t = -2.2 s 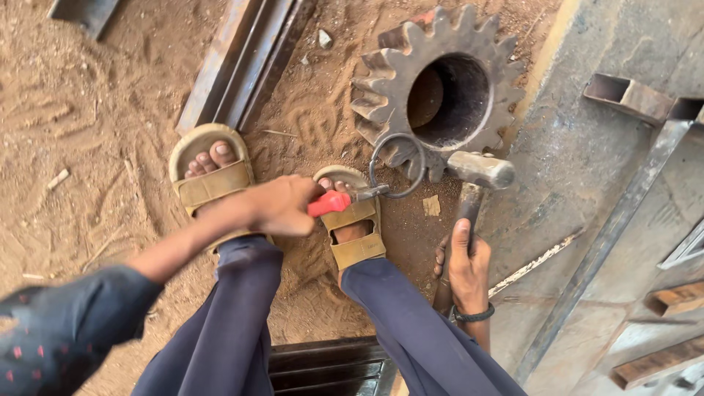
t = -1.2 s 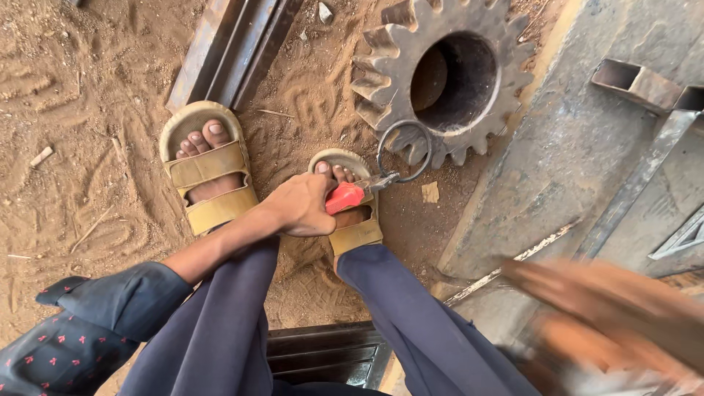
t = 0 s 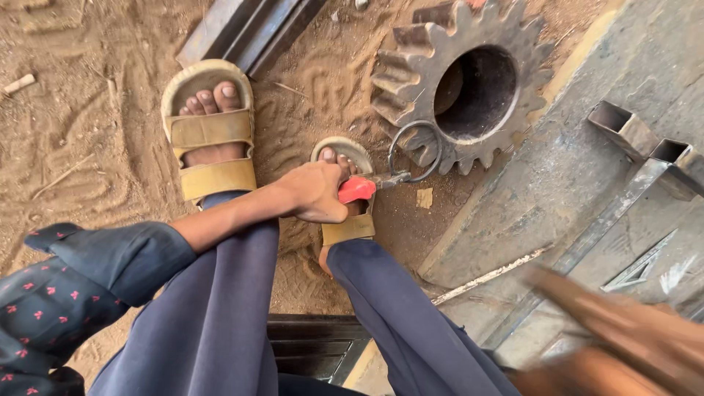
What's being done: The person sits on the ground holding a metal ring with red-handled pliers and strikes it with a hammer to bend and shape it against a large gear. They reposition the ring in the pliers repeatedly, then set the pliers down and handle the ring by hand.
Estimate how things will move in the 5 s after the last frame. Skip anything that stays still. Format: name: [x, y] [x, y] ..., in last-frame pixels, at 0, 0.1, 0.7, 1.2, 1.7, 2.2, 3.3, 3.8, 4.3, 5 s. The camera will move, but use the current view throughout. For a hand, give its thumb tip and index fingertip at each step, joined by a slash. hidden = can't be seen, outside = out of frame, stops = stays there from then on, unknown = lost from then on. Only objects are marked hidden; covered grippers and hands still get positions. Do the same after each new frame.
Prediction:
red-handled pliers: [354, 189] [355, 190] [356, 190] [356, 187] [318, 175] [356, 175] [345, 169] [335, 164] [324, 169] [313, 180]
metal ring: [415, 152] [416, 151] [418, 153] [418, 152] [373, 156] [415, 150] [412, 154] [402, 159] [432, 169] [420, 158]
hammer with dark handle: [644, 330] [497, 223] [507, 221] [678, 324] [639, 313] [526, 232] [592, 233] stops
left hand: [348, 204]/[330, 191] [345, 204]/[335, 188] [348, 207]/[338, 192] [346, 205]/[340, 189] [304, 188]/[295, 179] [344, 199]/[330, 189] [329, 188]/[322, 162] [311, 180]/[304, 165] [323, 201]/[317, 175] [316, 214]/[317, 192]
right hand: [543, 264]/[503, 265] [457, 216]/[442, 235] [449, 210]/[438, 232] [580, 270]/[523, 260] outside/[637, 300] [514, 229]/[508, 254] [426, 156]/[428, 154] [413, 160]/[414, 158] [455, 176]/[448, 179] [430, 183]/[417, 178]

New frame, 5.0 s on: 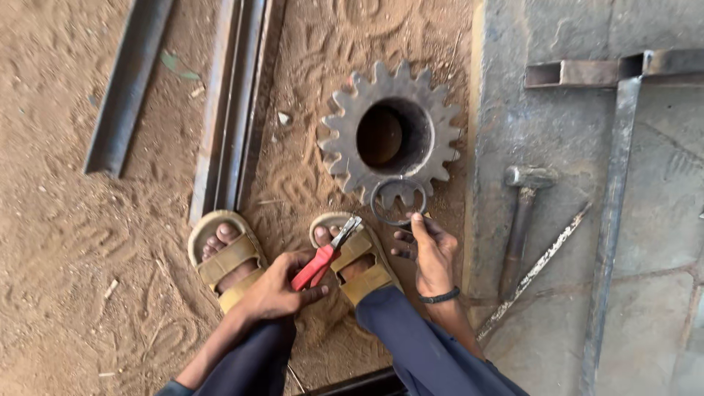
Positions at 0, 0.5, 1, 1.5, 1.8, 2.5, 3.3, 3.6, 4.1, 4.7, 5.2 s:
red-handled pliers: [315, 265] [320, 261] [325, 251] [320, 249] [319, 246] [323, 242] [328, 250] [329, 247] [340, 241] stops
metal ring: [398, 201] [388, 198] [379, 200] [377, 195] [377, 194] [379, 190] [377, 191] [377, 189] [383, 186] stops
hammer with dark handle: [520, 223] [520, 223] [520, 223] [520, 223] [520, 223] [520, 223] [525, 229] [457, 256] [397, 242] [401, 247] [426, 238]
left hand: [327, 291]/[324, 272] [329, 284]/[320, 254] [333, 271]/[327, 249] [324, 269]/[319, 250] [323, 265]/[316, 248] [323, 261]/[311, 227] [321, 269]/[316, 259] [322, 270]/[318, 257] [335, 269]/[327, 262] [343, 266]/[332, 260] [339, 263]/[330, 252]
right hand: [417, 218]/[407, 217] [401, 221]/[391, 223] [386, 225]/[375, 229] [383, 222]/[369, 224] [382, 221]/[368, 223] [398, 223]/[389, 223] [529, 208]/[523, 225] [472, 263]/[468, 266] [417, 222]/[428, 233] [421, 222]/[431, 239] [434, 212]/[440, 231]

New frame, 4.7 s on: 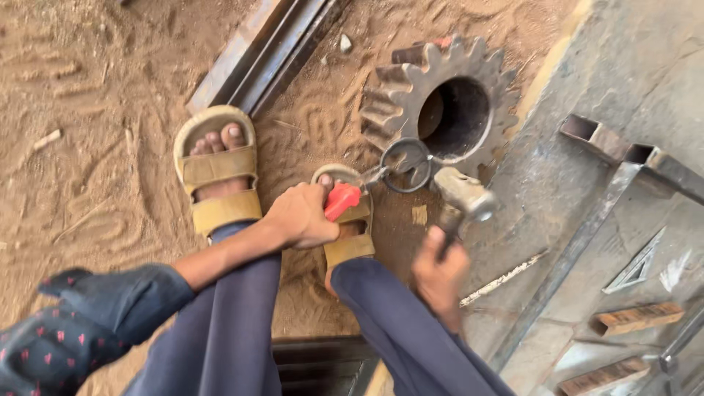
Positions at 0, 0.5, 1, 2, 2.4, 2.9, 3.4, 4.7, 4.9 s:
red-handled pliers: [340, 200] [340, 199] [336, 200] [334, 203] [338, 204] [343, 205] [330, 201] [315, 204] [312, 217]
metal ring: [406, 165] [404, 167] [401, 166] [398, 168] [399, 170] [400, 170] [393, 167] [384, 193] [377, 215]
hammer with dark handle: [447, 231] [491, 233] [603, 312] [442, 218] [414, 223] [437, 217] [431, 218] [499, 242] [505, 241]
left hand: [332, 228]/[318, 217] [330, 222]/[319, 209] [330, 222]/[312, 215] [337, 225]/[313, 217] [348, 225]/[313, 213] [333, 225]/[318, 215] [326, 218]/[304, 199] [299, 230]/[311, 201] [300, 239]/[317, 206]
right hand: [431, 215]/[428, 234] [459, 211]/[447, 230] [613, 261]/[536, 260] [432, 228]/[430, 244] [415, 236]/[403, 236] [431, 222]/[419, 233] [420, 217]/[409, 222] [481, 239]/[494, 262] [492, 238]/[505, 249]

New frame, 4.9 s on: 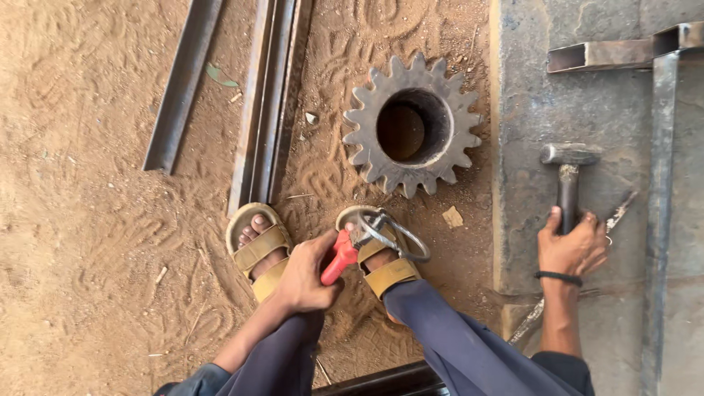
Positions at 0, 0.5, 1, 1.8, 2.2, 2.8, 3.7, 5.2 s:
red-handled pliers: [339, 259] [345, 259] [350, 248] [347, 247] [348, 243] [347, 240] [360, 228] [372, 224]
metal ring: [395, 234] [394, 215] [408, 184] [391, 186] [390, 185] [391, 182] [400, 173] [405, 170]
hammer with dark handle: [568, 204] [557, 204] [557, 204] [557, 204] [557, 204] [557, 204] [533, 239] [624, 257]
left hand: [335, 280]/[340, 248] [343, 287]/[352, 257] [351, 275]/[354, 259] [345, 273]/[340, 246] [345, 268]/[335, 232] [348, 262]/[338, 246] [354, 250]/[346, 243] [368, 249]/[361, 241]
right hand: [556, 206]/[580, 211] [414, 236]/[419, 222] [433, 198]/[419, 202] [406, 209]/[391, 214] [407, 205]/[391, 213] [528, 185]/[556, 184] [554, 211]/[527, 230] [596, 226]/[558, 243]

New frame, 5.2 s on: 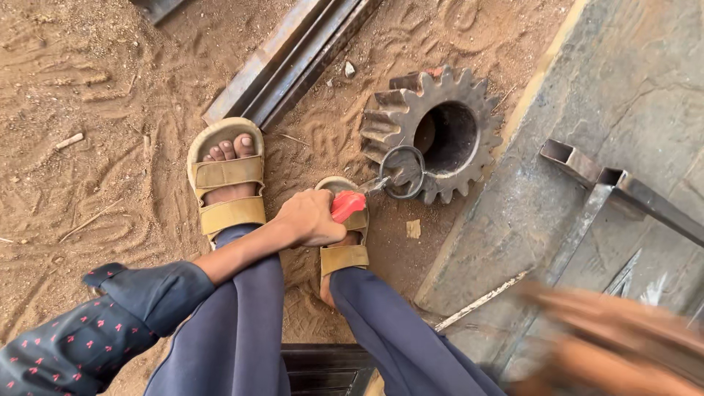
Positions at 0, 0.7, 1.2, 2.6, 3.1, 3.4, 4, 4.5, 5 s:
metal ring: [401, 172] [406, 171] [399, 166] [401, 174] [392, 182] stops
hammer with dark handle: [638, 330] [515, 270] [608, 354] [452, 232] [473, 243] [576, 326] [600, 357] [509, 240] [448, 242]
left hand: [334, 226]/[324, 215] [340, 230]/[332, 220] [341, 228]/[330, 221] [347, 233]/[339, 223] [338, 236]/[323, 217] [337, 233]/[323, 214] [338, 236]/[323, 212] [343, 236]/[326, 212] [338, 228]/[321, 207]
right hand: [579, 294]/[536, 294] [488, 247]/[460, 261] [666, 353]/[599, 331] [448, 229]/[428, 250] [480, 227]/[449, 248] [599, 308]/[555, 314] [651, 344]/[582, 336] [518, 266]/[484, 282] [447, 248]/[423, 275]

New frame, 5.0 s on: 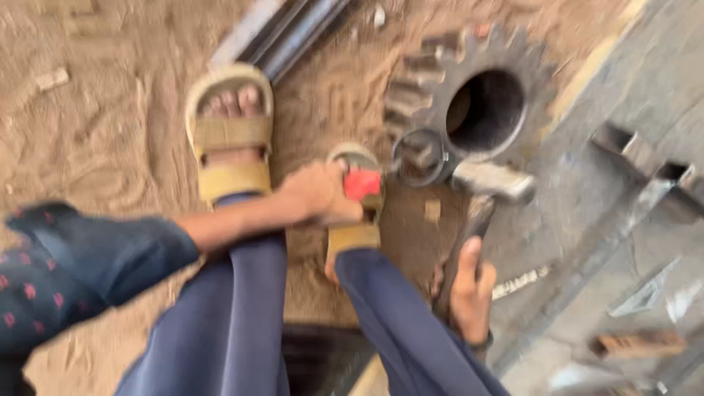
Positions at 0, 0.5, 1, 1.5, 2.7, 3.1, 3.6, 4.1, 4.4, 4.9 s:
red-handled pliers: [360, 184] [360, 203] [374, 259] [370, 248] [346, 235] [339, 209] [343, 193] [341, 202] [338, 199] [333, 195]
metal ring: [419, 157] [442, 174] [490, 261] [464, 245] [433, 183] [426, 174] [416, 174] [413, 167] [411, 166] [407, 166]
hammer with dark handle: [473, 231] [544, 257] stops
left hand: [352, 203]/[335, 177] [344, 229]/[343, 219] [360, 286]/[356, 295] [375, 262]/[377, 237] [340, 267]/[340, 239] [331, 234]/[344, 200] [332, 214]/[338, 193] [328, 221]/[339, 201] [327, 215]/[327, 199] [324, 211]/[327, 183]
right hand: [470, 237]/[439, 262] [535, 243]/[539, 270] [479, 241]/[448, 220] [453, 217]/[429, 218] [451, 204]/[428, 207] [437, 195]/[418, 198] [428, 190]/[406, 195] [423, 186]/[402, 189] stops

